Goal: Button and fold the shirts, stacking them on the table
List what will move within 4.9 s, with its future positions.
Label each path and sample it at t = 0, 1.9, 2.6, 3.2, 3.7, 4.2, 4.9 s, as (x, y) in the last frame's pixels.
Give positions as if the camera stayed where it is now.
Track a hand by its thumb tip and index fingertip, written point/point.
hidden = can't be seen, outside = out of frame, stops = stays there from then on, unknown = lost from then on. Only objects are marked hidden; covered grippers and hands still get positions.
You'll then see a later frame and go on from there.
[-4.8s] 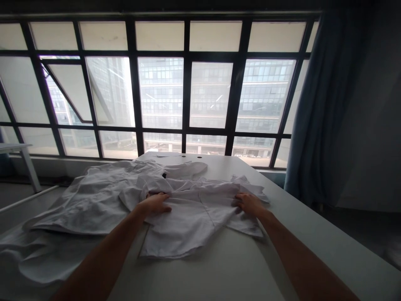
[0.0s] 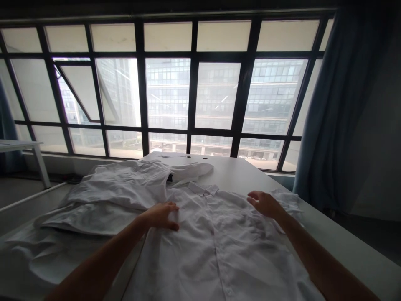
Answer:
white button-up shirt: (213, 238) (215, 246) (215, 251) (216, 257) stops
left hand: (176, 230)/(178, 210) (207, 219)/(204, 222) (211, 216)/(206, 220) (214, 216)/(209, 222) stops

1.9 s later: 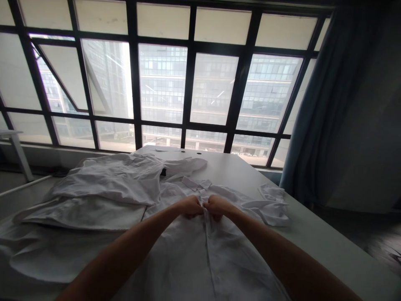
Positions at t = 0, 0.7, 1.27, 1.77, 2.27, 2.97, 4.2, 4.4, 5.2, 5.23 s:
white button-up shirt: (207, 237) (207, 241) (208, 247) (208, 246) (209, 247) (209, 247) stops
left hand: (200, 212)/(198, 215) (204, 209)/(200, 212) (207, 209)/(203, 214) (206, 209)/(202, 213) (209, 210)/(204, 213) (208, 210)/(203, 214) (208, 207)/(204, 213) (203, 207)/(203, 208) (201, 200)/(203, 203) (201, 200)/(203, 203)

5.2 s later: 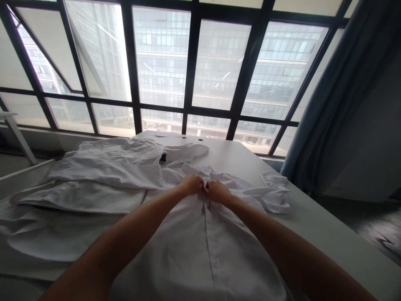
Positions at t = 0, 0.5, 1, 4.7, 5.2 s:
white button-up shirt: (207, 227) (206, 221) (207, 221) (206, 217) (206, 216)
left hand: (201, 186)/(203, 189) (204, 183)/(202, 181) (206, 185)/(203, 185) (165, 172)/(162, 172) (170, 171)/(164, 172)
right hand: (203, 188)/(207, 192) (206, 186)/(206, 185) (209, 182)/(208, 186) (308, 190)/(308, 192) (269, 184)/(268, 185)

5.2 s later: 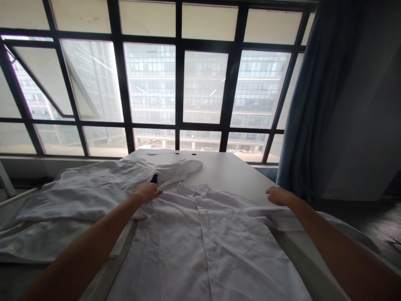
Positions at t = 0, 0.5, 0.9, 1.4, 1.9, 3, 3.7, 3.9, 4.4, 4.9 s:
white button-up shirt: (204, 242) (203, 231) (201, 209) (195, 206) (195, 206) (192, 207) (194, 207) (193, 209) (194, 222) (195, 232)
left hand: (162, 193)/(156, 194) (175, 191)/(173, 190) (172, 162)/(169, 164) (181, 180)/(179, 174) (180, 200)/(181, 191) (96, 182)/(101, 179) (170, 204)/(172, 190) (173, 204)/(173, 198) (172, 203)/(170, 195) (174, 205)/(170, 194)
right hand: (267, 197)/(266, 198) (227, 192)/(227, 192) (228, 164)/(230, 165) (218, 182)/(220, 174) (221, 200)/(223, 192) (231, 200)/(228, 201) (221, 197)/(219, 197) (204, 195)/(205, 198) (206, 182)/(204, 170) (219, 220)/(230, 227)

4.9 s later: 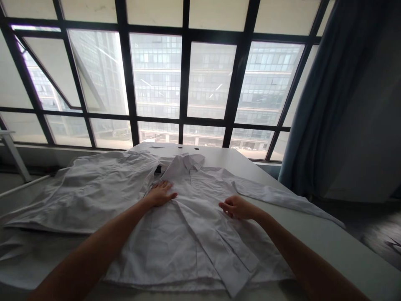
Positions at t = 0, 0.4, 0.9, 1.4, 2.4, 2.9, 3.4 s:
left hand: (176, 194)/(172, 185) (179, 188)/(180, 181) (180, 179)/(181, 180) (181, 173)/(182, 168) (176, 174)/(178, 172) unknown
right hand: (217, 208)/(227, 215) (217, 215)/(220, 215) (217, 219)/(216, 211) (227, 223)/(224, 212) (228, 226)/(234, 227) (232, 232)/(235, 233) (228, 227)/(232, 228)

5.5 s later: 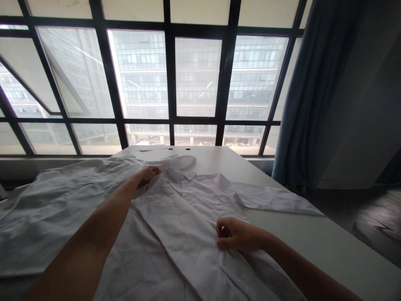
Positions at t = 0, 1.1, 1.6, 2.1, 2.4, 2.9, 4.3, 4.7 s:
white button-up shirt: (183, 229) (186, 234) (192, 233) (191, 234) (190, 243) (193, 244) (193, 248) (192, 250)
left hand: (160, 171)/(159, 173) (166, 194)/(162, 186) (170, 195)/(166, 186) (170, 195)/(167, 186) (166, 186)/(167, 183) (192, 216)/(188, 204) (158, 263)/(157, 254) (103, 252)/(101, 237)
right hand: (221, 246)/(220, 239) (197, 249)/(195, 224) (246, 189)/(252, 194) (266, 175)/(265, 176) (198, 222)/(199, 217) (218, 208)/(216, 203) (233, 202)/(223, 200) (237, 198)/(230, 194)

